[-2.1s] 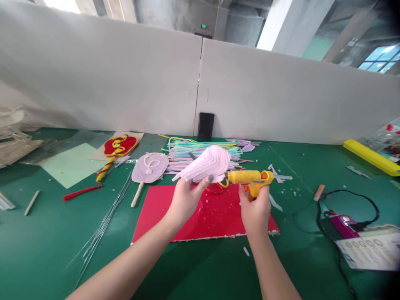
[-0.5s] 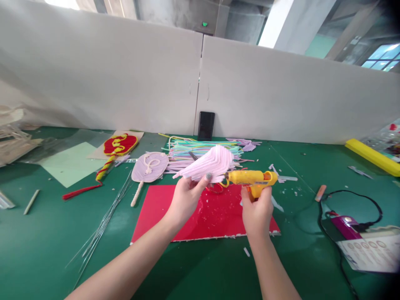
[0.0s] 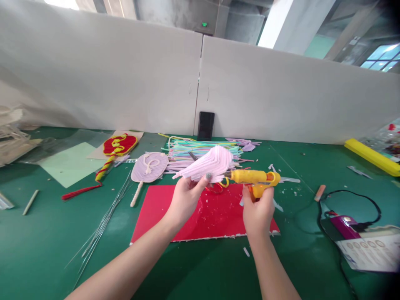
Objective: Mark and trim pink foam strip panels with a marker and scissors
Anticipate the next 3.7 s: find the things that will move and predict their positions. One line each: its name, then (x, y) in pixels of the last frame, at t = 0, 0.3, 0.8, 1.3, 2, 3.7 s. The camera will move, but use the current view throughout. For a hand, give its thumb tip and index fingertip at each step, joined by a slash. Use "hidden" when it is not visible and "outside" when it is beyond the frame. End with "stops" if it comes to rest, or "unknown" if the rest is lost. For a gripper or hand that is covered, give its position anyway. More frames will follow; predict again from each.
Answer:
pink ribbed foam strip panel: (211, 163) (211, 163) (209, 164) (187, 191) (182, 202) (182, 198)
yellow hot glue gun: (257, 179) (259, 179) (262, 179) (262, 179) (260, 179) (293, 190)
left hand: (213, 173)/(211, 184) (215, 173)/(211, 185) (214, 173)/(211, 184) (193, 201)/(184, 213) (185, 227)/(189, 231) (186, 224)/(190, 222)
right hand: (245, 186)/(255, 188) (246, 184)/(256, 189) (248, 184)/(257, 188) (246, 183)/(258, 190) (245, 183)/(256, 187) (291, 198)/(298, 199)

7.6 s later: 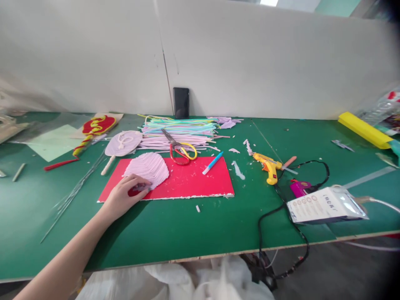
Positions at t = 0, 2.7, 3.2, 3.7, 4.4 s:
crumpled white tissue: hidden hidden hidden (273, 202) (246, 189)

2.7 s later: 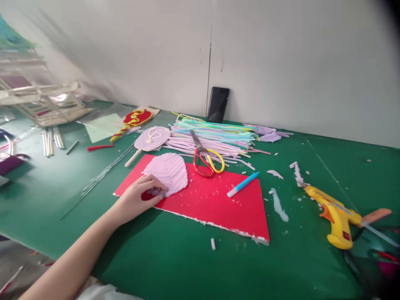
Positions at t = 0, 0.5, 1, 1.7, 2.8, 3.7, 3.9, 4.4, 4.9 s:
crumpled white tissue: hidden hidden hidden (264, 237) (252, 167) (261, 189) (265, 230) (256, 179) (292, 193)
left hand: (163, 195)/(165, 194) (159, 194)/(162, 193) (158, 194)/(161, 193) stops

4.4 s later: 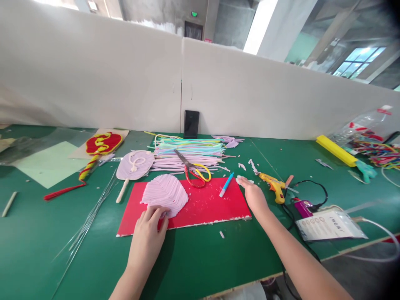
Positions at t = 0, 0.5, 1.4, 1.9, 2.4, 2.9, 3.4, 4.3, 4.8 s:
yellow hot glue gun: (274, 185) (274, 185) (275, 185) (280, 176) (249, 184) (252, 177) (249, 179) (250, 184) (250, 184)
crumpled white tissue: (242, 181) (258, 183) (253, 198) stops
left hand: (166, 215)/(169, 213) (165, 215)/(168, 212) (166, 215)/(169, 213) (166, 216)/(169, 213) (166, 216)/(169, 213) (165, 216)/(169, 214) (161, 216)/(165, 208) (156, 214)/(161, 206) (154, 214)/(159, 206)
right hand: (250, 190)/(237, 179) (266, 189)/(257, 180) (276, 191)/(278, 194) (281, 188)/(282, 189) (254, 192)/(256, 195) (253, 187)/(255, 190) (249, 187)/(255, 187) (230, 179)/(236, 184) (225, 195)/(229, 175)

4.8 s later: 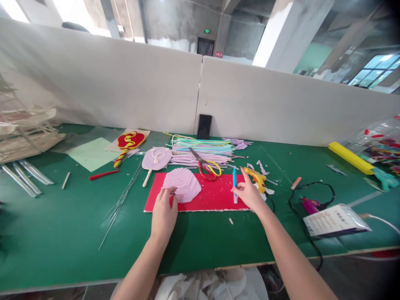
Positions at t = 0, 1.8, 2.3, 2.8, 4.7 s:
yellow hot glue gun: (258, 179) (258, 179) (256, 177) (261, 168) (242, 162)
red and yellow scissors: (205, 165) (205, 165) (205, 165) (205, 165) (213, 158)
blue marker pen: (235, 183) (147, 192) stops
right hand: (234, 187)/(238, 171) (204, 190)/(201, 189) (259, 174)/(264, 175) (259, 170)/(269, 166) (240, 168)/(253, 163)

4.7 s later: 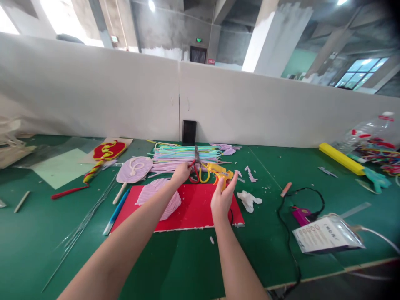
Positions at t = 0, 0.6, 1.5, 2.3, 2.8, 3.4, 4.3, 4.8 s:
yellow hot glue gun: (221, 173) (211, 179) (199, 183) (229, 182) (231, 183) stops
red and yellow scissors: (198, 167) (197, 168) (197, 168) (197, 168) (197, 168) (198, 161) (193, 177) (194, 181)
left hand: (195, 170)/(192, 166) (158, 180)/(163, 181) (154, 208)/(159, 210) (153, 204)/(157, 206) (153, 204)/(158, 206) (154, 204)/(159, 206) (159, 190)/(160, 179) (157, 179)/(157, 177)
right hand: (222, 179)/(236, 172) (216, 186)/(221, 164) (198, 190)/(216, 171) (228, 187)/(239, 173) unknown

